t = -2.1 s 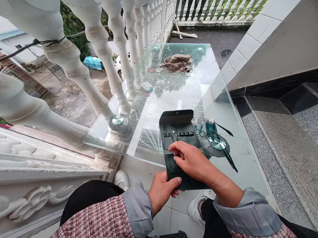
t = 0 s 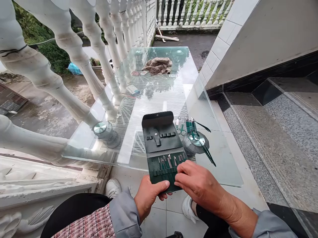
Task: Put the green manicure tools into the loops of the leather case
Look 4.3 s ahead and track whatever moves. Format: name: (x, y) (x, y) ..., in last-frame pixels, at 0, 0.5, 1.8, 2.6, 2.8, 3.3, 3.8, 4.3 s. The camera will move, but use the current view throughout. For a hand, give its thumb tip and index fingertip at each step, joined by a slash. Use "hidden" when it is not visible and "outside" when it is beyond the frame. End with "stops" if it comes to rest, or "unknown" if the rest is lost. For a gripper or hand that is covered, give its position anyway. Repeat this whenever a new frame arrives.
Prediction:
green tweezers: (207, 153) (207, 153) (207, 153) (207, 153) (206, 148) (211, 152) (218, 141) (233, 131)
right hand: (178, 179)/(181, 186) (181, 178)/(173, 174) (177, 176)/(169, 168) (207, 152)/(213, 153) (207, 151)/(211, 156) (207, 149)/(211, 153) (216, 144)/(216, 136) (235, 129)/(234, 128)

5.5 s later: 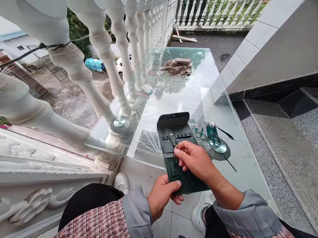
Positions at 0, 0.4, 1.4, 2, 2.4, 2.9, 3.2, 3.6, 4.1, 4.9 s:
green tweezers: (175, 148) (172, 146) (169, 164) (171, 165) (172, 166) (174, 167) (175, 166) (177, 166) (179, 165) hidden
left hand: (182, 184)/(182, 186) (182, 183)/(181, 184) (185, 185)/(184, 186) (185, 187)/(183, 186) (186, 186)/(185, 188) (185, 186)/(184, 187) (187, 185)/(186, 187) (189, 189)/(185, 188) (186, 187)/(184, 189) (185, 189)/(180, 188)
right hand: (174, 150)/(176, 154) (169, 153)/(170, 154) (170, 162)/(174, 170) (173, 158)/(175, 164) (172, 162)/(175, 169) (174, 157)/(176, 163) (171, 162)/(176, 169) (174, 162)/(177, 170) (177, 155)/(176, 160) (175, 164)/(177, 168)

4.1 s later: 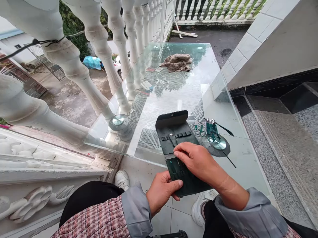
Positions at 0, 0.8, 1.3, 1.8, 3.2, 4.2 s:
left hand: (185, 184)/(183, 186) (184, 185)/(179, 185) (177, 177)/(173, 183) (177, 185)/(181, 179) (183, 184)/(167, 187) (183, 187)/(174, 190)
right hand: (176, 152)/(175, 157) (174, 161)/(176, 166) (172, 160)/(172, 162) (175, 156)/(169, 158) (176, 159)/(176, 163) (176, 162)/(176, 164)

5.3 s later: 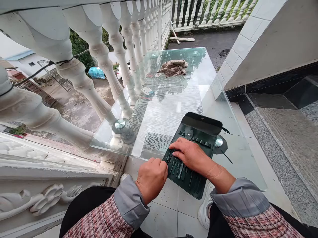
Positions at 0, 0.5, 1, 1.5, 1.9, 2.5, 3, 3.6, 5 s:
thin green manicure pick: (226, 155) (226, 155) (226, 155) (225, 148) (191, 155) (180, 154) (180, 156) (181, 155) (185, 159)
green steel-tipped manicure tool: (173, 165) (174, 164) (177, 163) (185, 163) hidden hidden hidden hidden hidden
left hand: (163, 165)/(161, 172) (166, 166)/(161, 172) (169, 167)/(164, 177) (181, 174)/(172, 186) (180, 177)/(169, 177) (179, 176)/(168, 175) (188, 190)/(172, 180) (183, 188)/(174, 181) (188, 181)/(188, 183)
right hand: (175, 153)/(169, 151) (184, 146)/(178, 143) (231, 150)/(233, 152) (227, 146)/(228, 151) (190, 149)/(190, 142) (179, 147)/(179, 145) (179, 149)/(179, 145) (181, 149)/(181, 145) (184, 151)/(185, 149)

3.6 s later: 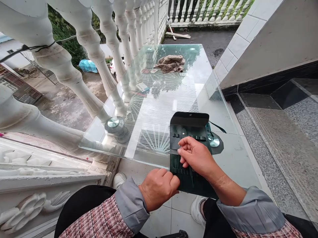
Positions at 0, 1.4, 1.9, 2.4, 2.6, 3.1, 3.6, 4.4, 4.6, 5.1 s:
dark green leather case: (192, 153) (188, 155) (191, 157) (193, 158) (192, 158) (189, 156) (184, 152) (178, 148) (177, 148) (173, 146)
thin green manicure pick: (178, 157) (183, 162) (181, 165) (180, 164) (182, 164) (179, 163) (190, 163) (181, 175) (180, 174) (177, 172)
left hand: (180, 191)/(171, 185) (186, 186)/(185, 187) (188, 188)/(186, 189) (186, 187)/(186, 189) (187, 188)/(186, 189) (186, 186)/(186, 188) (184, 182)/(186, 182) (184, 177)/(184, 178) (184, 179)/(185, 179) (182, 176)/(185, 179)
right hand: (179, 150)/(179, 147) (182, 153)/(184, 151) (180, 156)/(182, 154) (179, 159)/(181, 156) (180, 156)/(182, 154) (178, 160)/(176, 153) (188, 151)/(188, 152) (188, 178)/(187, 187) (187, 179)/(185, 187) (184, 178)/(179, 176)

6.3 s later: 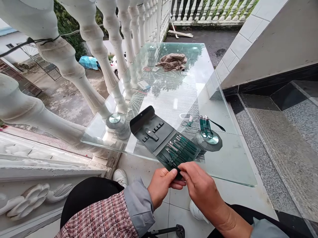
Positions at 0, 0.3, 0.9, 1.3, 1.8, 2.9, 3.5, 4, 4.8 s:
dark green leather case: (164, 141) (167, 143) (166, 142) (170, 143) (173, 143) (176, 144) (176, 143) (175, 143) hidden
thin green manicure pick: (175, 167) (178, 169) (181, 169) (180, 168) (181, 168) (182, 166) (182, 165) hidden hidden
right hand: (187, 172)/(179, 171) (187, 170)/(182, 175) (190, 174)/(186, 176) (187, 175)/(184, 171) (188, 177)/(187, 175) (188, 177)/(190, 179) (192, 170)/(190, 174) (187, 173)/(179, 176) (171, 145)/(166, 147)

